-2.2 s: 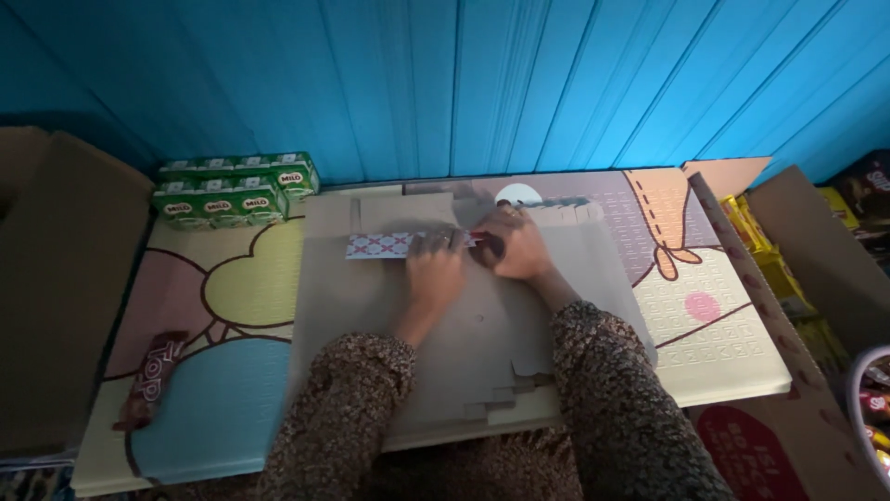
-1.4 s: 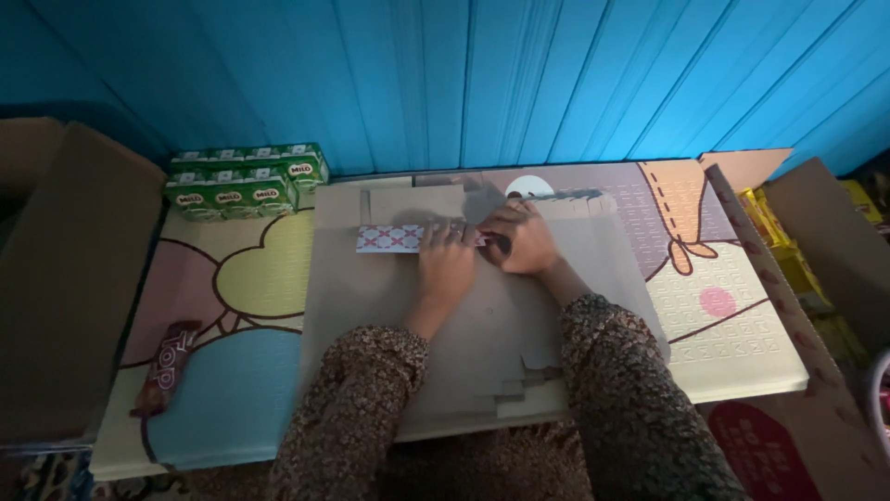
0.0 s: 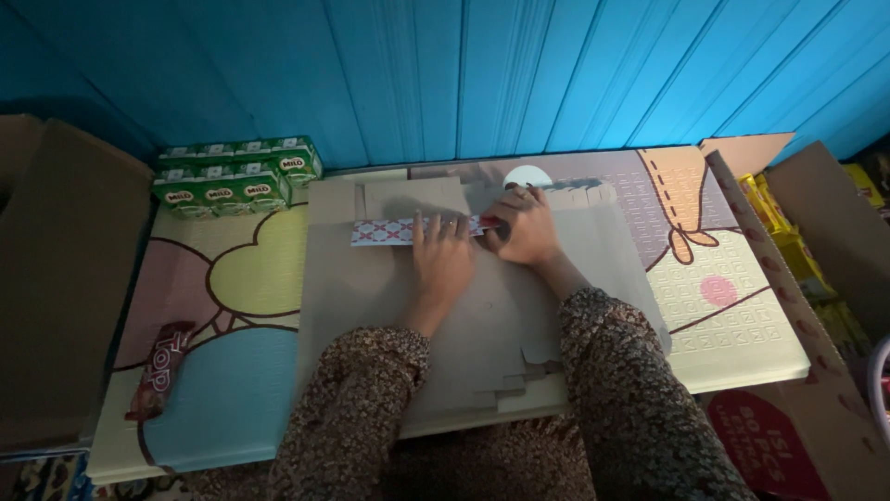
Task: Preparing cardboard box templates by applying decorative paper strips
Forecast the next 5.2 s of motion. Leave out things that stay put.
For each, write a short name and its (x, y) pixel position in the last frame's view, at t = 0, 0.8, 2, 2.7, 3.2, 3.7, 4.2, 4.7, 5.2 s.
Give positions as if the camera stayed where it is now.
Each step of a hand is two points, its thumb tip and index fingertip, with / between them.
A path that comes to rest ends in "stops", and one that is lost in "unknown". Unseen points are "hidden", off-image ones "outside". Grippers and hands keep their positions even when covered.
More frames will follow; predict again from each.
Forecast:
left hand: (466, 240)/(465, 218) (470, 239)/(470, 221) (511, 200)/(516, 181) (520, 213)/(525, 207) (533, 228)/(548, 210) (530, 228)/(546, 216) (542, 222)/(548, 211) (537, 220)/(541, 211) (532, 215)/(535, 211)
right hand: (489, 229)/(486, 215) (533, 230)/(533, 198) (570, 215)/(582, 185) (574, 207)/(566, 201) (564, 223)/(558, 207) (563, 223)/(554, 212) (560, 224)/(555, 209) (566, 219)/(561, 201) (582, 203)/(582, 196)

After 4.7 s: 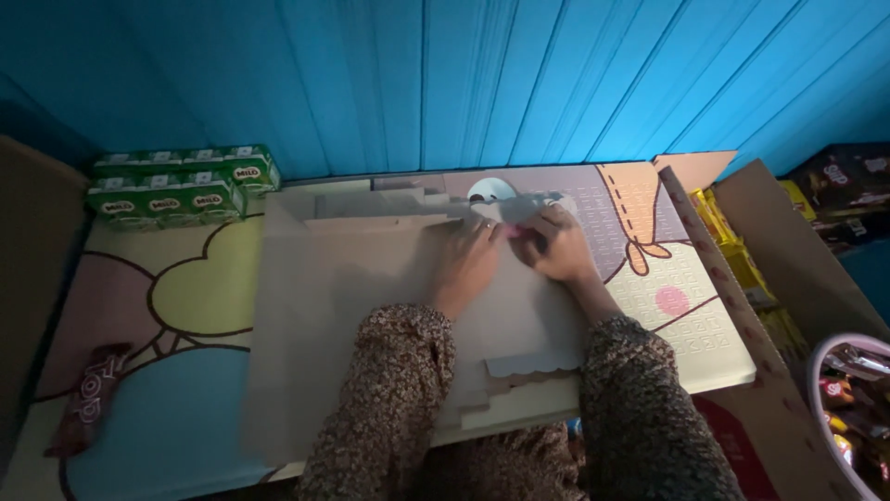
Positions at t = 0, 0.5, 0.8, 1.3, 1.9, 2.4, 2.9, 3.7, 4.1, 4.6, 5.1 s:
left hand: (496, 241)/(499, 231) (490, 236)/(493, 231) (490, 239)/(496, 229) (492, 240)/(497, 230) (490, 240)/(495, 220) stops
right hand: (522, 239)/(517, 222) (537, 224)/(537, 217) (540, 226)/(537, 220) (540, 229)/(541, 223) (546, 225)/(552, 206) (572, 227)/(562, 202) (550, 224)/(557, 202) (554, 226)/(559, 207) (557, 225)/(558, 208) (573, 232)/(560, 219) (570, 215)/(574, 204)

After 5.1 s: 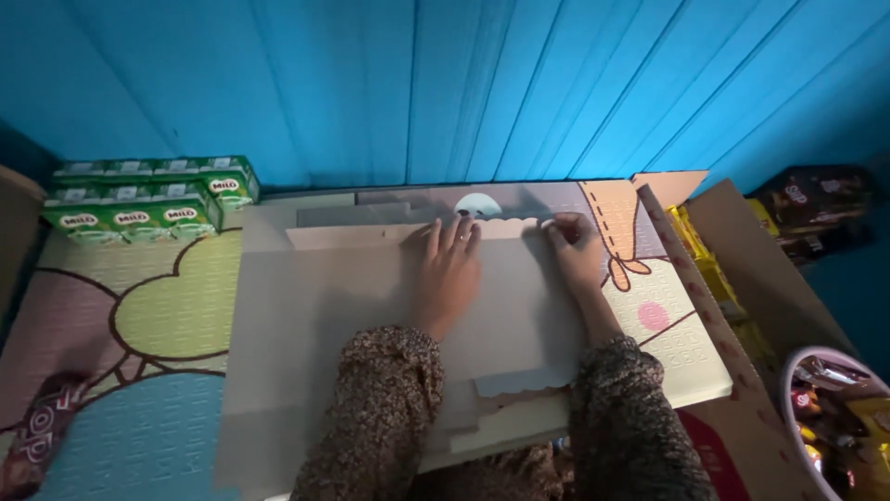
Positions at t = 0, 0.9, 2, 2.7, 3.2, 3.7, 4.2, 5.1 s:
left hand: (476, 255)/(477, 229) (474, 256)/(476, 228) (472, 254)/(475, 224) (472, 260)/(479, 234) (503, 295)/(516, 274) (549, 345)/(535, 287) (551, 372)/(537, 311) (542, 381)/(547, 304)
right hand: (551, 229)/(555, 217) (558, 234)/(554, 227) (543, 232)/(549, 214) (563, 245)/(567, 230) (564, 317)/(575, 307) (566, 318)/(578, 304) (567, 328)/(570, 298) (580, 388)/(579, 341)

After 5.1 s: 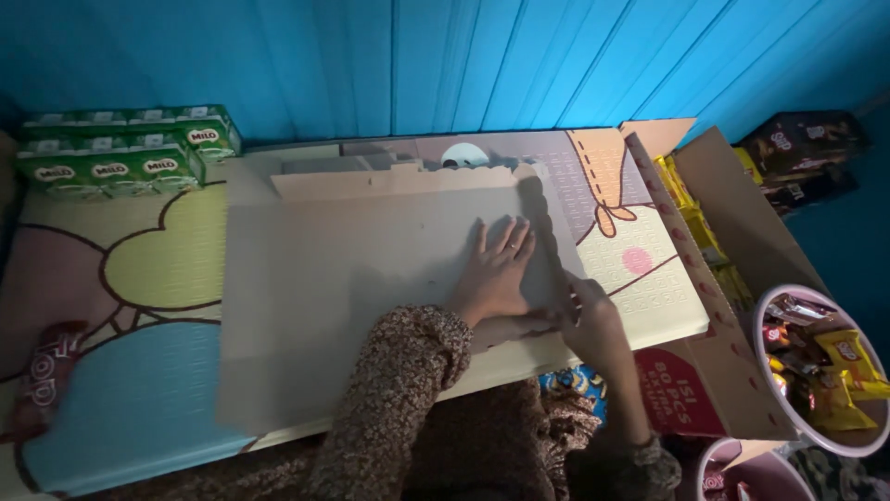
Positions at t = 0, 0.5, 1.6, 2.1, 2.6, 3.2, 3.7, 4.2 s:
cardboard box template with scalloped edges and pink patterned underside: (420, 257) (420, 259) (412, 252) (414, 252) (413, 252) (412, 255) (412, 262) (466, 289)
left hand: (526, 310)/(533, 237) (512, 302)/(532, 232) (531, 308)/(544, 238) (529, 305)/(534, 232) (549, 306)/(543, 233) (520, 332)/(501, 271) (477, 330)/(449, 289) (486, 350)/(473, 318)
right hand: (562, 316)/(562, 272) (554, 320)/(549, 275) (508, 213)/(517, 169) (497, 212)/(506, 174) (514, 209)/(523, 170) (558, 240)/(554, 225) (553, 256)/(553, 241) (626, 273)/(622, 262)

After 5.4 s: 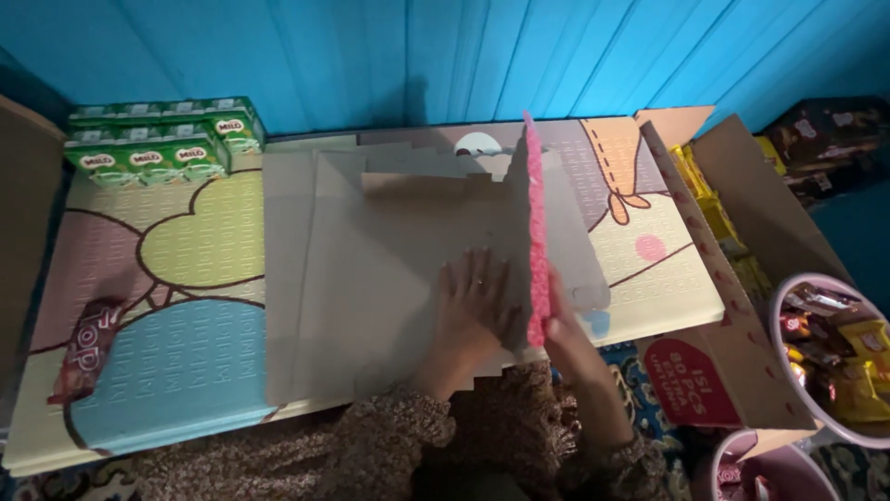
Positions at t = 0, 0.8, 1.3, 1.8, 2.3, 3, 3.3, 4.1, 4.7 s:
cardboard box template with scalloped edges and pink patterned underside: (480, 267) (475, 273) (506, 269) (509, 268) (509, 267) (513, 268) (516, 265) (512, 262) (508, 264)
left hand: (517, 303)/(504, 263) (506, 299)/(486, 256) (483, 292)/(472, 259) (486, 376)/(477, 329) (466, 442)/(477, 389) (487, 222)/(491, 192) stops
right hand: (544, 313)/(543, 241) (557, 318)/(570, 299) (629, 318)/(609, 304) (626, 316)/(600, 299) (592, 330)/(584, 327) (578, 341)/(577, 313) (578, 336)/(569, 323) (552, 339)/(542, 333) (545, 342)/(536, 324)

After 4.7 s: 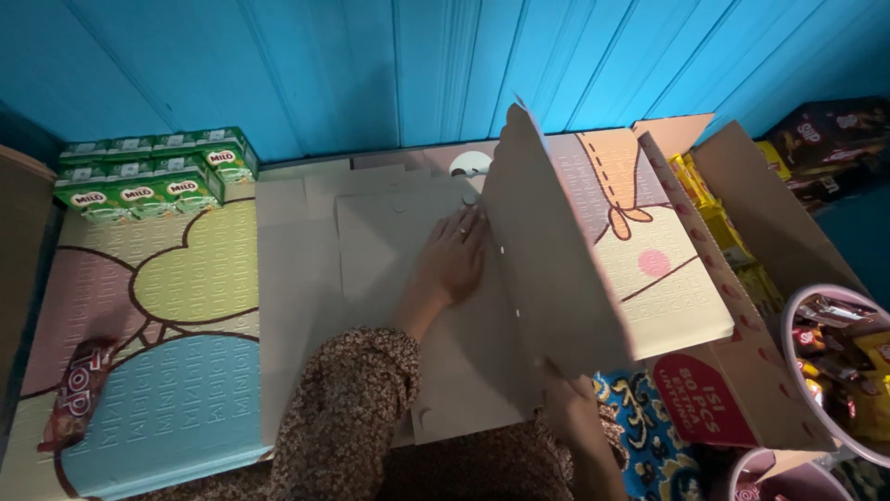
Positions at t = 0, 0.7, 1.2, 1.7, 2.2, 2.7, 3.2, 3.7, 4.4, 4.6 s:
cardboard box template with scalloped edges and pink patterned underside: (503, 289) (504, 289) (500, 290) (507, 292) (501, 287) (491, 304) (485, 303) (478, 301) stops
left hand: (481, 245)/(482, 214) (479, 246)/(480, 214) (480, 246)/(479, 216) (481, 245)/(479, 217) (444, 304)/(451, 276) (344, 398)/(320, 371) (345, 395)/(317, 373) (340, 395)/(324, 365) (413, 394)/(412, 353) (419, 390)/(411, 351)
right hand: (544, 369)/(535, 351) (560, 365)/(554, 349) (544, 364)/(531, 355) (572, 356)/(565, 350) (570, 354)/(561, 344) (558, 408)/(541, 415) (431, 372)/(412, 328) (418, 371)/(401, 327) (416, 361)/(398, 311) (415, 361)/(392, 314)

